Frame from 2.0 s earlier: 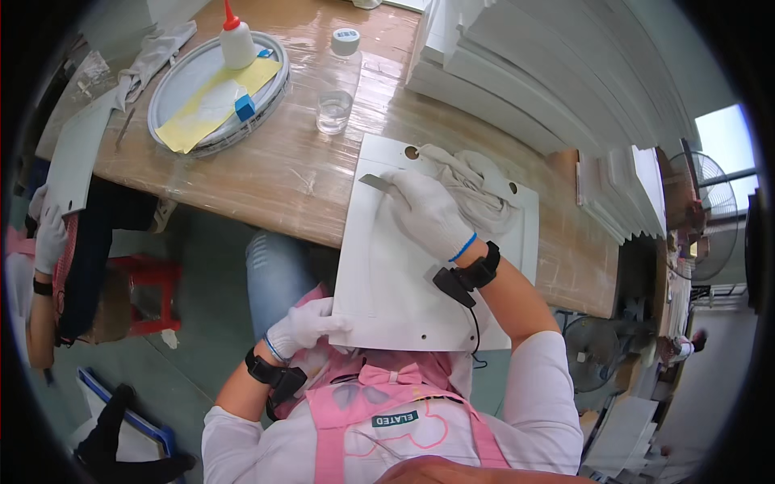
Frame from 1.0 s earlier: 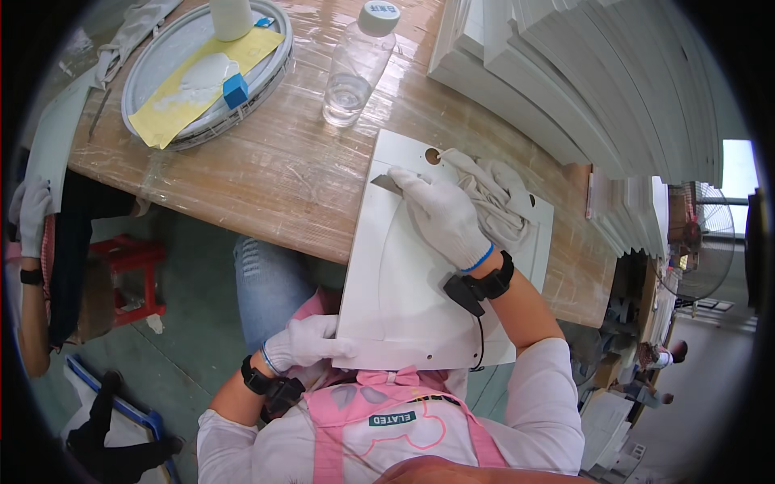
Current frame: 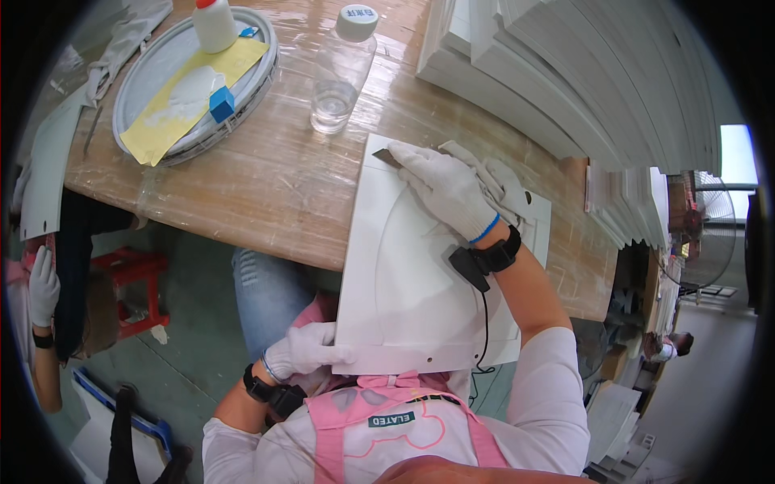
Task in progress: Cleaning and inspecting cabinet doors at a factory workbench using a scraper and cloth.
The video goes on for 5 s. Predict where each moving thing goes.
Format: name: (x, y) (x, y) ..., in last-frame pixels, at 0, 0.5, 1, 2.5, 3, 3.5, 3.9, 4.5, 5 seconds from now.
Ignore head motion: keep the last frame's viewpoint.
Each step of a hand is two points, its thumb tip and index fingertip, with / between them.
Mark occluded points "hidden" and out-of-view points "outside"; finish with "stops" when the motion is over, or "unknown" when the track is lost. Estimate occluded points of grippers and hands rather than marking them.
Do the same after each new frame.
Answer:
white cabinet door: (434, 264) (433, 263) (436, 264) (438, 261) (435, 264) (431, 264) (431, 258) (464, 306) (476, 303)
metal scraper blade: (390, 159) (384, 170) (429, 109) hidden hidden hidden (445, 137) (542, 301) (507, 337)
off-white wiping cloth: (499, 186) (499, 186) (468, 174) (563, 204) (563, 227) stops
left hand: (354, 357)/(365, 342) (353, 357)/(363, 341) (350, 353)/(358, 336) (328, 329)/(336, 309) (339, 332)/(346, 310) (337, 336)/(347, 322) (339, 342)/(344, 318) (309, 349)/(328, 323) (399, 328)/(399, 285)
right hand: (406, 169)/(394, 144) (408, 175)/(393, 155) (457, 132)/(470, 102) (567, 209)/(576, 203) (436, 116)/(441, 121) (397, 97)/(399, 101) (468, 131)/(461, 130) (537, 312)/(531, 309) (500, 356)/(494, 351)

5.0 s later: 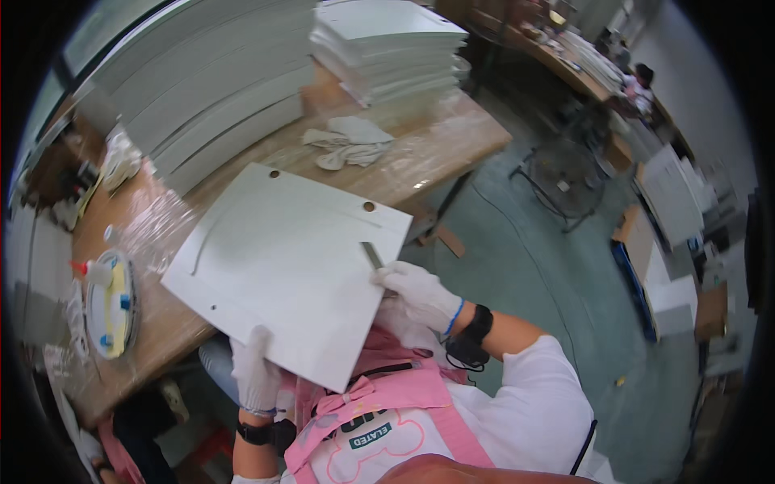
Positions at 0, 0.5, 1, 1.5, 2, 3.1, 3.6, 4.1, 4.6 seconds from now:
white cabinet door: (291, 269) (280, 260) (261, 255) stops
metal scraper blade: (373, 258) (363, 267) (360, 243) (334, 255) (329, 257) (342, 266) (343, 269) stops
left hand: (251, 330)/(243, 306) (205, 324)/(224, 306) (215, 348)/(220, 339) (212, 347)/(200, 348) (218, 332)/(191, 323) stops
right hand: (378, 277)/(374, 278) (373, 284)/(365, 287) (378, 243)/(372, 242) (350, 250)/(335, 244) (351, 249)/(326, 247) (358, 257)/(336, 255) (361, 258)/(337, 258) (364, 261)/(339, 260) (367, 264)/(341, 261)

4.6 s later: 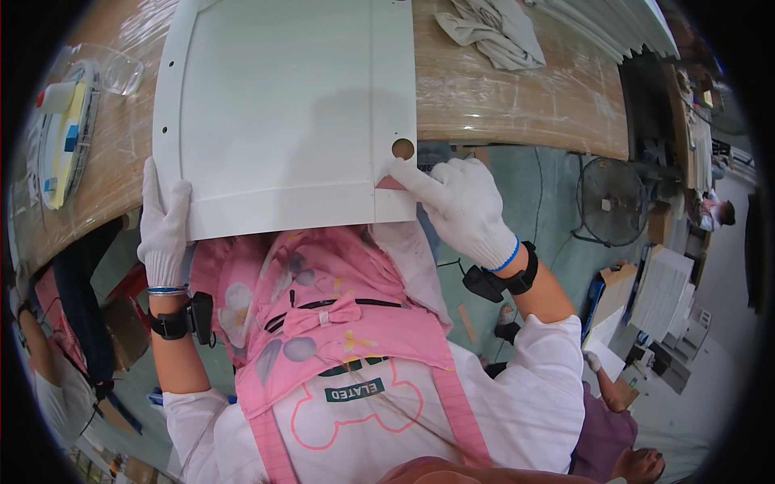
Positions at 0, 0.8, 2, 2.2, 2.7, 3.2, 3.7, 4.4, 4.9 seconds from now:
metal scraper blade: (392, 183) (394, 176) (390, 173) (393, 159) (394, 182) (393, 190) (390, 193) (391, 207) (388, 203)
right hand: (427, 191)/(398, 168) (424, 179)/(399, 159) (415, 179)/(397, 157) (418, 173)/(398, 151) (424, 200)/(406, 171) (413, 224)/(405, 193) (418, 213)/(405, 188) (420, 229)/(407, 200) (422, 220)/(399, 191)

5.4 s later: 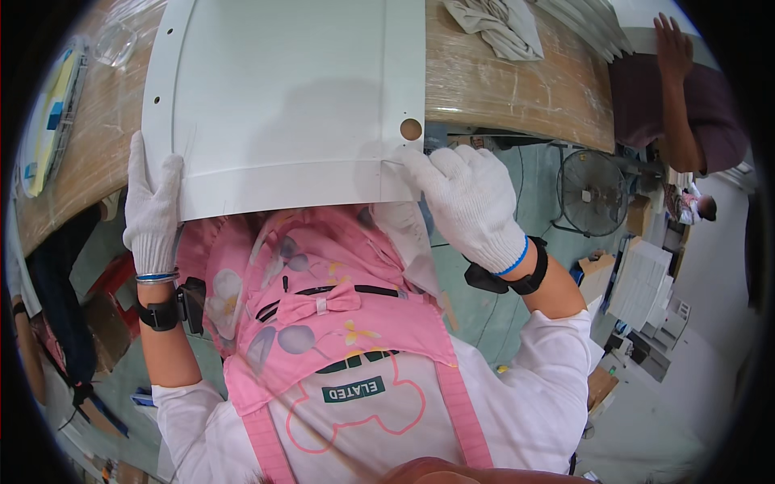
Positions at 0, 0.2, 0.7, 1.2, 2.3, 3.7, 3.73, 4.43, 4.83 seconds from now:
white cabinet door: (286, 73) (285, 74) (285, 73) (285, 73) (290, 68) (285, 58) (284, 58) (324, 93) (323, 100)
metal scraper blade: (397, 166) (397, 167) (398, 163) (393, 207) (384, 74) (416, 34) (413, 34) (499, 134) (493, 144)
right hand: (428, 186)/(410, 158) (428, 192)/(409, 159) (431, 190)/(415, 158) (421, 213)/(409, 184) (406, 96)/(396, 101) (431, 48)/(418, 52) (429, 48)/(416, 54) (503, 151)/(495, 157) (497, 165)/(489, 167)

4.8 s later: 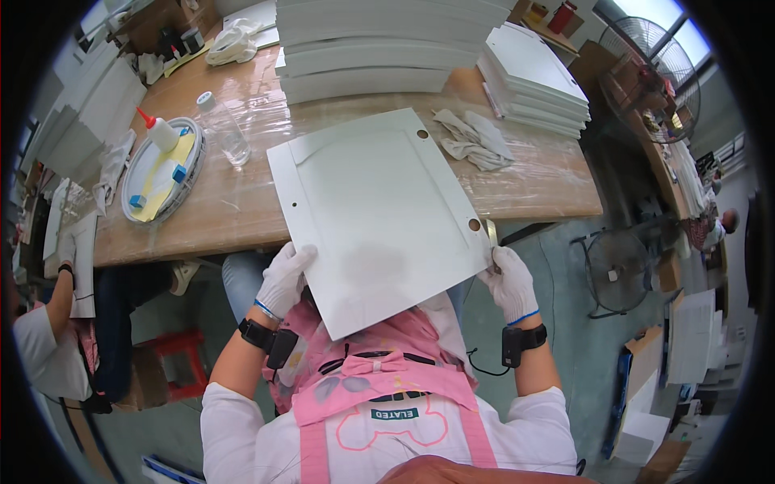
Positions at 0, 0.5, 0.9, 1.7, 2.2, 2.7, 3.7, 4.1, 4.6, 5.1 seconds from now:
white cabinet door: (375, 215) (380, 223) (371, 223) (353, 215) (353, 220) (353, 220) (353, 224) (355, 224) (354, 214) (360, 222)
metal scraper blade: (492, 235) (487, 183) (481, 143) (288, 236) (288, 255) (286, 263) (307, 252) (304, 252) (383, 154) (394, 110)
left hand: (310, 248)/(314, 241) (316, 289)/(325, 274) (277, 269)/(281, 254) (258, 283)/(280, 281) (259, 289)/(277, 284) (259, 287)/(276, 283) (265, 289)/(281, 287) (268, 300)/(279, 294) (243, 269)/(264, 265) (264, 291)/(278, 282)
right hand: (497, 250)/(492, 252) (504, 186)/(497, 188) (483, 157)/(477, 162) (312, 252)/(301, 235) (317, 267)/(291, 249) (312, 278)/(286, 258) (320, 250)/(307, 244) (320, 253)/(307, 247) (393, 159)/(388, 166) (453, 119)/(460, 110)

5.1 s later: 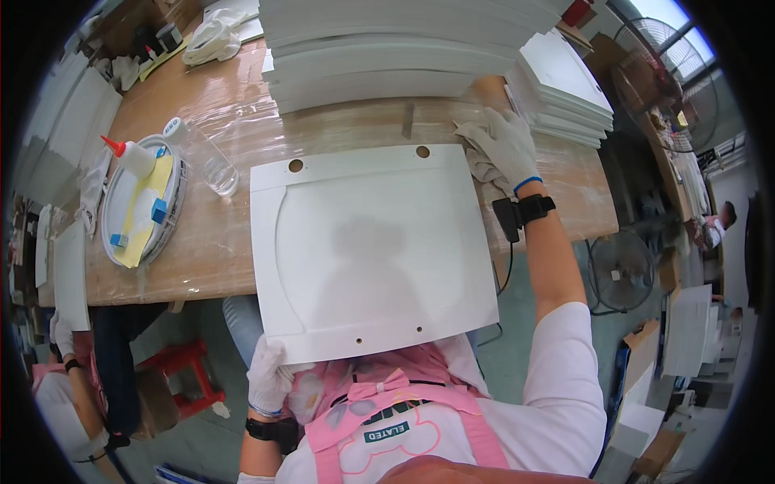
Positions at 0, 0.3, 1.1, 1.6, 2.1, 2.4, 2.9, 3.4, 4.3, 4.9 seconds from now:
off-white wiping cloth: (487, 161) (512, 173) (520, 183) (519, 177) stops
clear plastic bottle with white cap: (203, 159) (203, 159) (203, 159) (203, 159) (195, 165) (219, 216) (222, 204) (229, 240) (285, 353) (336, 336)
left hand: (272, 342)/(285, 327) (269, 328)/(283, 314) (241, 331)/(245, 331) (168, 233)/(143, 220) (215, 161)/(180, 152) (229, 234)/(211, 188) (216, 210)/(210, 175) (232, 264)/(215, 212) (280, 355)/(292, 313) (326, 344)/(332, 300)
right hand: (473, 131)/(480, 118) (506, 151)/(509, 139) (525, 189)/(527, 167) (526, 186)/(525, 163) (528, 183)/(526, 164) (529, 184)/(528, 164) (528, 184)/(526, 165) (530, 183)/(530, 165) (525, 177)/(525, 162) (522, 178)/(524, 160)

